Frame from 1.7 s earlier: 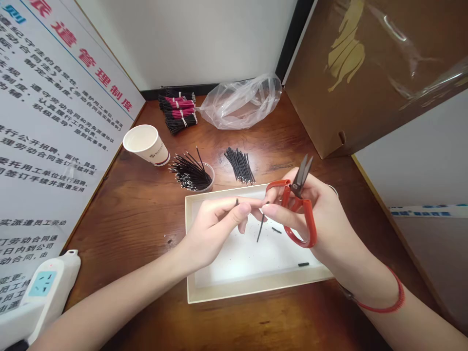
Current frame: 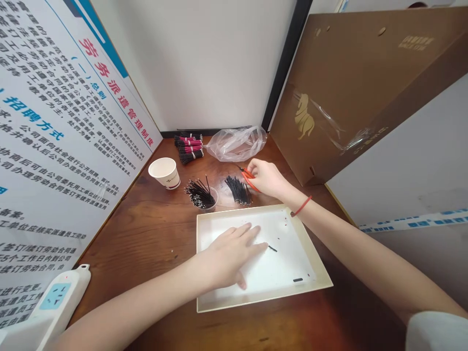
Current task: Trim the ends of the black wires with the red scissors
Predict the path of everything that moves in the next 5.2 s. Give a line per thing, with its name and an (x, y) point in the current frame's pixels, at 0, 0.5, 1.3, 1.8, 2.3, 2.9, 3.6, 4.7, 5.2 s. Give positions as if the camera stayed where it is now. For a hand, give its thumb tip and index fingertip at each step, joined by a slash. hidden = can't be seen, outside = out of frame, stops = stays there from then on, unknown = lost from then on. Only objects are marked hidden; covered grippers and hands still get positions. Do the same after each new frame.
red scissors: (248, 176) (206, 175) (285, 273) (274, 242) (269, 240) (270, 241) (274, 243) (274, 261) (275, 261)
black wire: hidden hidden (240, 237) (245, 248) (231, 246) (242, 243) (240, 248) (236, 245) (236, 245)
left hand: (242, 290)/(264, 246) (258, 252)/(262, 247) (250, 231)/(251, 230) (250, 246)/(252, 255) (248, 238)/(244, 247) (245, 239)/(253, 248) (249, 245)/(255, 245) (241, 242)/(247, 244) (240, 241)/(247, 244)
right hand: (236, 181)/(245, 178) (196, 181)/(209, 173) (274, 272)/(288, 273) (247, 248)/(267, 234) (243, 244)/(262, 232) (242, 248)/(264, 232) (246, 259)/(267, 237) (261, 268)/(271, 263) (264, 265)/(268, 263)

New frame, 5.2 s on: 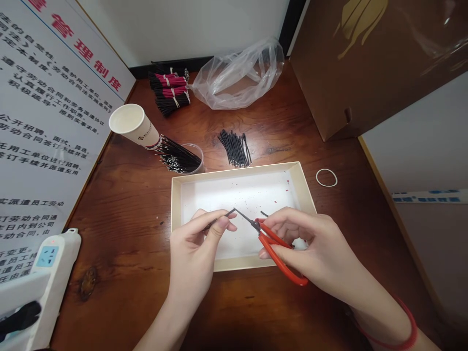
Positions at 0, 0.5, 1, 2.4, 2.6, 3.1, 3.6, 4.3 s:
left hand: (227, 214)/(236, 218) (228, 214)/(237, 227) (228, 213)/(238, 228) (229, 212)/(232, 218) (229, 212)/(232, 218) (230, 212)/(231, 217) (230, 212)/(229, 218) (227, 210)/(234, 224)

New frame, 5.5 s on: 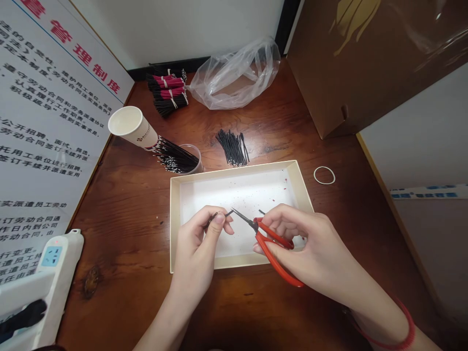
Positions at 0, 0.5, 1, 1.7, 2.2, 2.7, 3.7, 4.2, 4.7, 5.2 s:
red scissors: (265, 239) (266, 239) (268, 238) (266, 238) (265, 239) (266, 237) (268, 234) (259, 224) (300, 213) (263, 239)
black wire: (220, 219) (220, 221) (220, 219) (220, 219) (220, 219) (220, 219) (219, 216) (217, 224) (244, 217) (205, 238)
black wire: hidden hidden hidden hidden hidden hidden hidden (207, 225) (204, 206) (219, 235)
left hand: (223, 211)/(230, 228) (224, 211)/(230, 227) (222, 209)/(229, 227) (222, 210)/(229, 229) (222, 209)/(229, 228) (223, 207)/(227, 228) (222, 208)/(227, 226) (227, 218)/(235, 229) (213, 207)/(223, 200) (234, 231)/(236, 237)
right hand: (257, 242)/(263, 240) (258, 241)/(264, 241) (257, 238)/(266, 237) (257, 236)/(262, 239) (254, 242)/(262, 240) (253, 241)/(264, 238) (253, 236)/(265, 233) (222, 220)/(257, 209) (263, 206)/(291, 207) (227, 241)/(260, 224)

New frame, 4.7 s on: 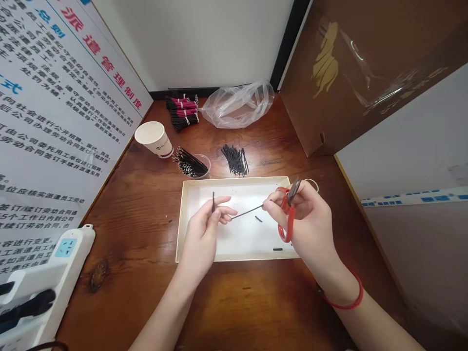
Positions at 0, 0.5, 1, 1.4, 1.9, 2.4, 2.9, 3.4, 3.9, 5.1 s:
red scissors: (289, 208) (263, 224) (271, 219) (260, 219) (259, 232) (256, 235) stops
black wire: (247, 212) (216, 227) (213, 228) (206, 222) stops
black wire: (214, 204) (228, 224) (226, 224) (220, 218) stops
left hand: (221, 205)/(229, 200) (239, 222)/(241, 227) (235, 222)/(239, 226) (229, 217)/(232, 218) stops
right hand: (262, 203)/(283, 203) (236, 226)/(260, 214) (238, 219)/(264, 211) (259, 219)/(258, 211) (256, 231)/(259, 226) (255, 232)/(257, 232) (256, 232)/(258, 232) (256, 233)/(256, 231) (257, 234)/(257, 236) (254, 235)/(256, 236)

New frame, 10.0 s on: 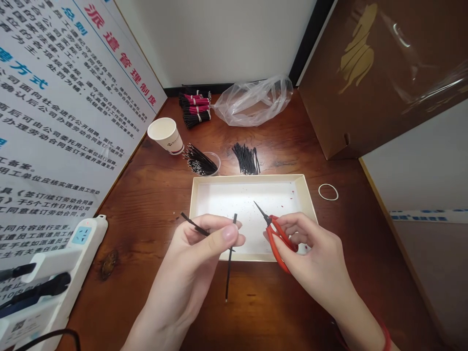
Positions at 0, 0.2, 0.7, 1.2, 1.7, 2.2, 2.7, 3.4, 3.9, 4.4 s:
red scissors: (275, 234) (275, 233) (276, 233) (272, 241) (270, 243) (271, 243) (273, 243) (275, 243) (278, 239) (273, 243)
black wire: (200, 229) (201, 228) (204, 227) (219, 225) (223, 231) (224, 233) (223, 232) (224, 233) (216, 229) (220, 223)
black wire: (230, 256) (234, 259) (233, 263) (232, 213) (236, 215) (237, 216) (238, 217) (239, 216) (250, 258) (248, 236)
left hand: (241, 227)/(227, 229) (242, 227)/(231, 227) (240, 233)/(234, 226) (235, 213)/(243, 212) (237, 215)/(246, 213) (238, 215)/(247, 215) (238, 217)/(247, 215) (238, 217)/(249, 215) (257, 225)/(252, 226) (252, 219)/(251, 221)
right hand: (271, 229)/(273, 232) (271, 229)/(274, 232) (271, 229)/(274, 230) (269, 236)/(273, 237) (267, 239)/(270, 240) (270, 239)/(271, 240) (273, 238)/(274, 240) (274, 240)/(276, 241) (273, 233)/(278, 236) (256, 245)/(272, 239)

